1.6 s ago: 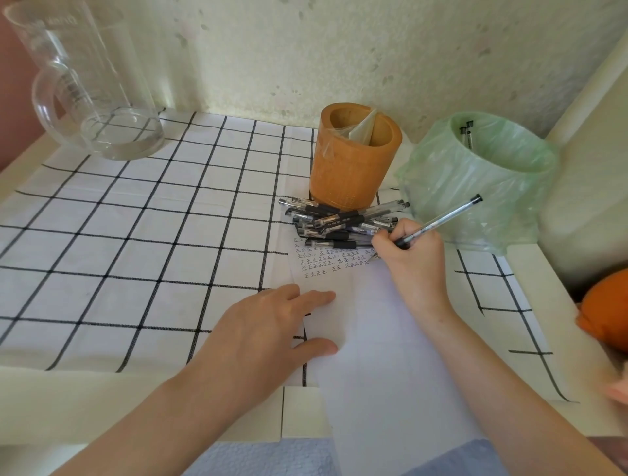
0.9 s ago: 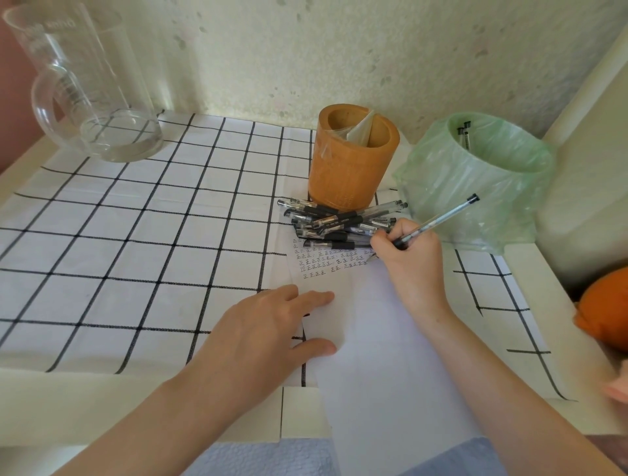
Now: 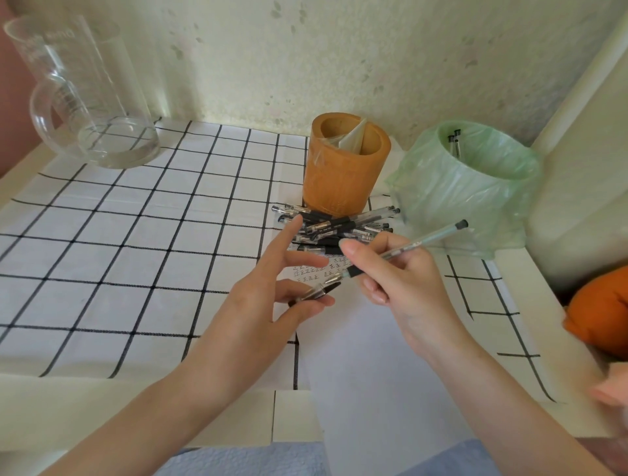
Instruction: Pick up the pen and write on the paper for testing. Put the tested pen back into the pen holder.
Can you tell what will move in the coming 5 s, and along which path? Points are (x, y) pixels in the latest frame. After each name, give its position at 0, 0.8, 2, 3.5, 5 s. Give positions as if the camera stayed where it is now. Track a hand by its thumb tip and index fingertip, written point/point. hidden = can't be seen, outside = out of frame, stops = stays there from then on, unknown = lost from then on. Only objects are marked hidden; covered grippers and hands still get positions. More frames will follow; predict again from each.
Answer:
orange wooden pen holder: (344, 165) (344, 165) (344, 165) (351, 162) (209, 234)
pale green gel pen with black grip: (400, 250) (361, 262) (348, 260) stops
left hand: (323, 299)/(307, 212) (314, 293)/(300, 308) (316, 271)/(300, 287) (373, 198)/(321, 136) (259, 281)/(189, 186)
right hand: (343, 243)/(373, 267) (343, 261)/(315, 272) (338, 253)/(311, 270) (394, 272)/(378, 280) (336, 272)/(333, 177)

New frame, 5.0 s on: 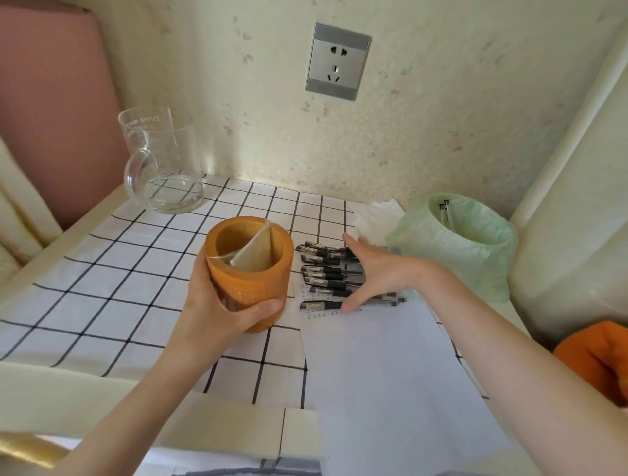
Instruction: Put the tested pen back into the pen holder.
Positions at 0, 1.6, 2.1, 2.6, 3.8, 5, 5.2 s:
pale green gel pen with black grip: (351, 303) hidden hidden hidden hidden (307, 262) (299, 267)
bunch of black gel pens: (339, 271) (323, 332) (329, 320) (336, 306) (343, 299) (282, 262) (268, 266)
blue gel pen with black grip: hidden hidden hidden hidden hidden (260, 263) (240, 271)
left hand: (281, 311)/(235, 234) (262, 262)/(239, 181) unknown
right hand: (342, 311)/(342, 231) (315, 332)/(300, 319) unknown

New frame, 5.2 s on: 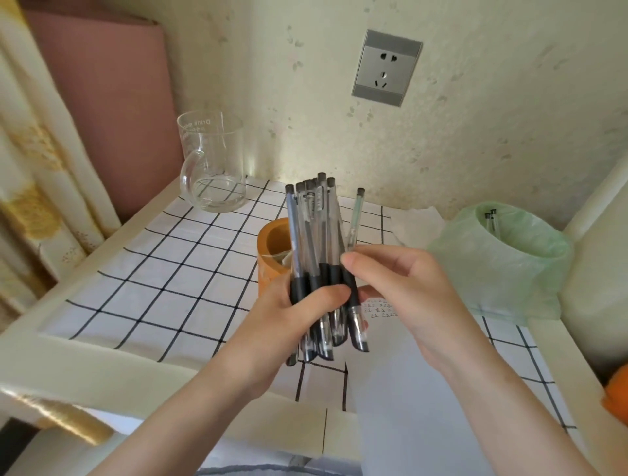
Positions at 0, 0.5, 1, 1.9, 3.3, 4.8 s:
orange wooden pen holder: (277, 255) (277, 255) (277, 255) (297, 272) (320, 300) (320, 300)
pale green gel pen with black grip: (353, 270) (345, 247) (362, 206) (319, 235) (319, 235) hidden
bunch of black gel pens: (316, 267) (303, 250) (290, 228) (242, 220) (270, 219) (279, 226)
blue gel pen with black grip: (298, 270) (286, 254) (272, 229) (223, 218) (255, 219) (262, 224)
left hand: (359, 289)/(365, 271) (347, 273)/(359, 252) (337, 240)/(340, 236) (272, 228)/(286, 230) (308, 239)/(313, 223) (320, 244)/(321, 238)
right hand: (341, 256)/(330, 265) (334, 239)/(328, 237) (344, 209)/(344, 225) (271, 309)/(310, 230) (349, 209)/(341, 223) (319, 214)/(316, 218)

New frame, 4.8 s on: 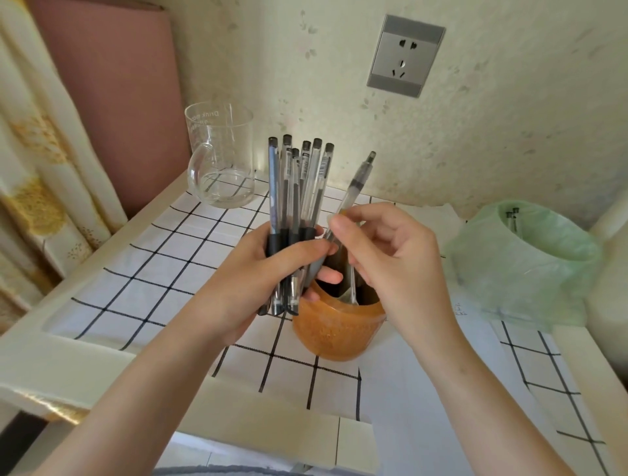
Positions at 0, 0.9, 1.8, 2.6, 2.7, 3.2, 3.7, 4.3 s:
bunch of black gel pens: (292, 226) (276, 222) (283, 225) (283, 225) (274, 219) (276, 219) (307, 233) (266, 218)
blue gel pen with black grip: (275, 224) (259, 223) (264, 225) (270, 225) (260, 220) (264, 218) (298, 231) (260, 215)
left hand: (338, 246)/(337, 239) (315, 227)/(315, 225) (314, 226)/(320, 232) (316, 238)/(326, 219) (306, 230)/(318, 214) (311, 231)/(319, 212) (336, 259)/(357, 253) (305, 228)/(310, 222)
right hand: (337, 214)/(333, 217) (337, 235)/(332, 220) (323, 245)/(349, 201) (395, 193)/(377, 208) (407, 184)/(386, 199) (345, 207)/(357, 186) (333, 214)/(324, 230) (389, 190)/(388, 212)

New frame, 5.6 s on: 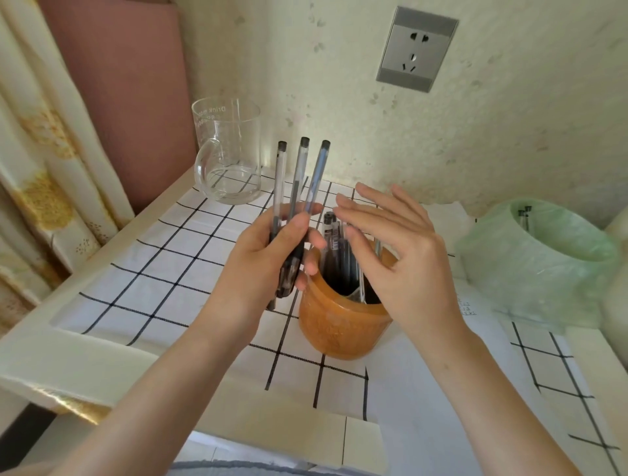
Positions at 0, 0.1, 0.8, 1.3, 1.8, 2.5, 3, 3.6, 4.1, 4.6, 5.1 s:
bunch of black gel pens: (292, 221) (298, 221) (304, 220) (304, 221) (314, 225) (402, 207) (395, 217) (350, 231) (344, 246) (341, 242) (341, 242)
blue gel pen with black grip: (305, 216) (311, 218) (426, 227) (428, 212) (381, 254) stops
left hand: (309, 214)/(327, 209) (314, 216)/(334, 212) (324, 216)/(347, 220) (322, 213)/(339, 227) (328, 217)/(351, 233) (288, 193)/(312, 206) (319, 218)/(336, 188) (328, 217)/(336, 176) (333, 242)/(335, 182) (361, 255)/(349, 196) (353, 233)/(336, 173)
right hand: (350, 225)/(338, 205) (360, 216)/(345, 193) (431, 186)/(417, 210) (437, 172)/(406, 201) (407, 186)/(407, 182) (420, 167)/(403, 191) (400, 181)/(395, 206) (320, 240)/(347, 234) (353, 209)/(336, 171) (354, 220)/(346, 175) (397, 223)/(380, 199)

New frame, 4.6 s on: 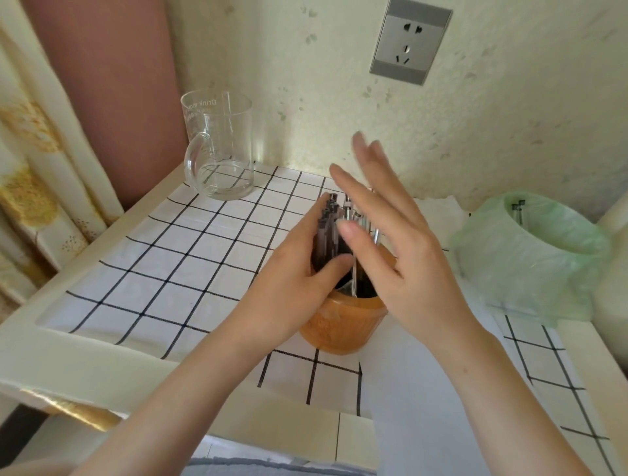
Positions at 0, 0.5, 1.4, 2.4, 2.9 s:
orange wooden pen holder: (343, 306) (343, 306) (356, 297) (418, 243) (435, 245)
pale green gel pen with black grip: (368, 244) (368, 244) (368, 244) (458, 195) (468, 200)
bunch of black gel pens: (334, 236) (334, 236) (331, 235) (415, 183) (423, 188)
blue gel pen with black grip: (374, 248) (374, 248) (374, 248) (454, 202) (462, 207)
left hand: (353, 249)/(341, 189) (345, 227)/(328, 166) (368, 255)/(361, 232) (376, 291)/(341, 237) (383, 393)/(392, 303)
right hand: (346, 214)/(337, 167) (390, 217)/(373, 192) (378, 215)/(375, 167) (404, 269)/(447, 198) (411, 260)/(461, 204)

